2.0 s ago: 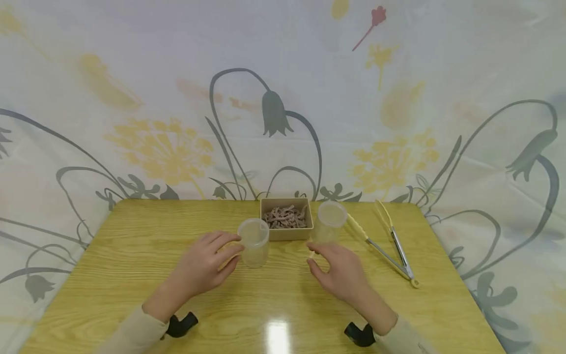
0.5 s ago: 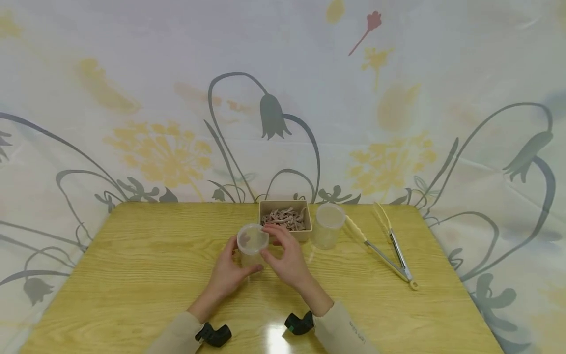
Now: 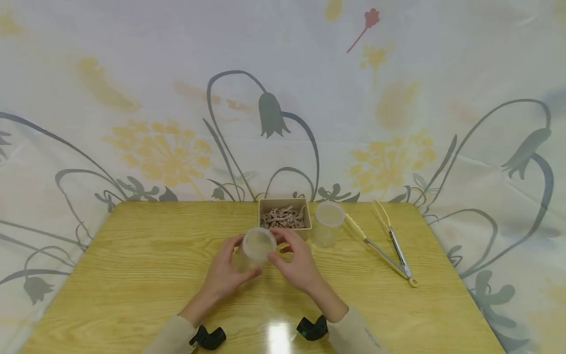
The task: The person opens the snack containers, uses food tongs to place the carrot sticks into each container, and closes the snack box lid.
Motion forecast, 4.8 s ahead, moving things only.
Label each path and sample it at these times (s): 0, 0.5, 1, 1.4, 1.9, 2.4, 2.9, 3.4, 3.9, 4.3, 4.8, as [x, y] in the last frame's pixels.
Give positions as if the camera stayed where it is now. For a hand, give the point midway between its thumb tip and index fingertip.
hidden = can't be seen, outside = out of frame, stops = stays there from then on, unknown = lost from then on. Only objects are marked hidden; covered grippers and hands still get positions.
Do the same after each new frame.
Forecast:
clear plastic jar: [252, 253] [262, 265] [264, 270] [265, 280] [263, 273] [262, 274] [262, 272] [260, 272] [261, 271] [255, 269] [241, 252]
translucent round lid: [259, 243] [277, 257] [282, 263] [284, 276] [280, 268] [282, 270] [281, 268] [280, 267] [282, 268] [289, 264] [291, 261]
left hand: [259, 252] [268, 265] [272, 270] [272, 277] [267, 271] [268, 271] [269, 271] [268, 270] [270, 270] [262, 266] [245, 250]
right hand: [271, 240] [275, 249] [275, 257] [276, 271] [281, 256] [279, 267] [280, 260] [279, 257] [278, 262] [284, 260] [288, 256]

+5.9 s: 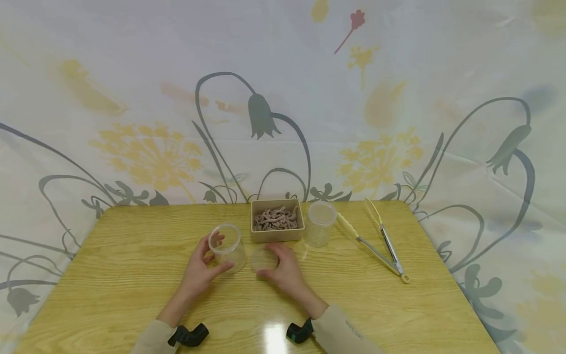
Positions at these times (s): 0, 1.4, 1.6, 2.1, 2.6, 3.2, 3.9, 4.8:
clear plastic jar: [319, 226] [319, 226] [319, 226] [319, 226] [319, 227] [321, 233] [309, 247] [301, 255]
translucent round lid: [322, 213] [322, 213] [322, 213] [322, 213] [322, 213] [327, 217] [322, 231] [325, 248]
left hand: [229, 246] [223, 236] [227, 230] [271, 241] [297, 255] [298, 251] [298, 252] [292, 260]
right hand: [263, 259] [280, 244] [291, 237] [322, 216] [324, 215] [328, 219] [327, 235] [325, 239]

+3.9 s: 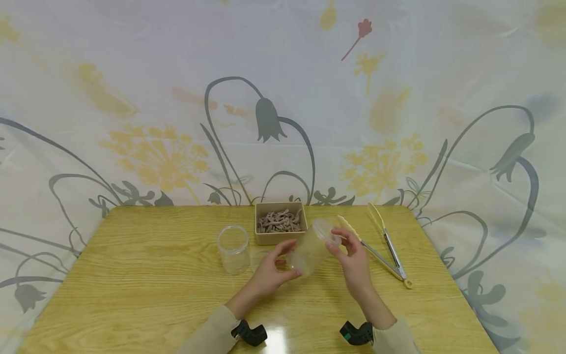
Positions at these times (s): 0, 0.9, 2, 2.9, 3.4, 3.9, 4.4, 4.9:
clear plastic jar: [312, 250] [305, 258] [299, 265] [298, 274] [299, 272] stops
translucent round lid: [325, 234] [329, 251] [325, 260] [318, 259] [319, 260] [312, 257] stops
left hand: [302, 254] [296, 262] [294, 267] [309, 270] [310, 271] [301, 266] stops
right hand: [331, 238] [328, 242] [324, 253] [314, 253] [312, 257] [310, 253] stops

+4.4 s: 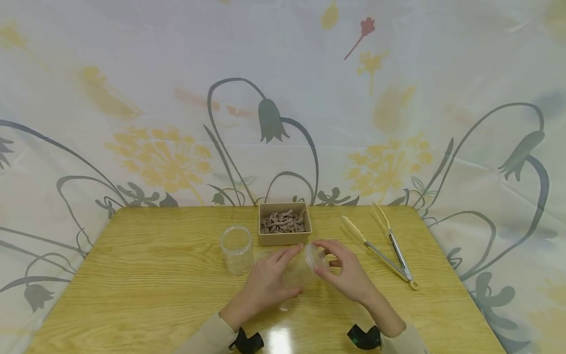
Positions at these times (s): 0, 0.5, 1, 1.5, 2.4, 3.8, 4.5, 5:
clear plastic jar: [299, 269] [300, 271] [300, 272] [299, 270] [296, 267] [303, 251] [304, 253] [305, 257]
translucent round lid: [317, 259] [316, 258] [316, 260] [316, 257] [320, 251] [337, 260] stops
left hand: [306, 267] [306, 269] [306, 269] [306, 266] [300, 264] [307, 250] stops
right hand: [315, 253] [317, 251] [317, 255] [314, 251] [325, 248] [331, 255] [342, 245] [369, 232]

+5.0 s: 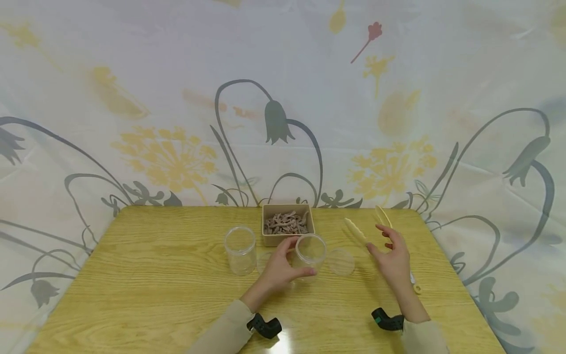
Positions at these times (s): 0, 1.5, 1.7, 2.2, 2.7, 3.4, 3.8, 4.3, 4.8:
yellow-tipped metal tongs: [386, 248] [385, 248] [385, 246] [376, 233] [353, 221] [324, 216] [321, 215] [322, 212] [327, 211]
right hand: [372, 234] [388, 242] [386, 241] [373, 228] [349, 220] [323, 218] [319, 217] [321, 214] [325, 213]

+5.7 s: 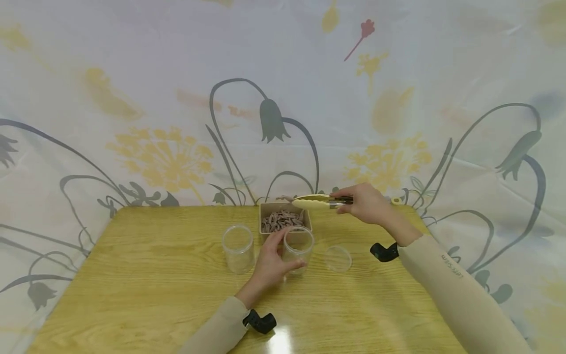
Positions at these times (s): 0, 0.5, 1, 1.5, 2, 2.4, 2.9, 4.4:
yellow-tipped metal tongs: [337, 202] [350, 207] [351, 217] [345, 213] [333, 211] [325, 215] [322, 217] [325, 209]
small bunch of brownish snack sticks: [287, 199] [295, 212] [295, 229] [295, 234] [294, 235] [295, 239] [294, 241] hidden
right hand: [334, 205] [347, 212] [348, 222] [342, 220] [335, 219] [327, 225] [323, 226] [323, 211]

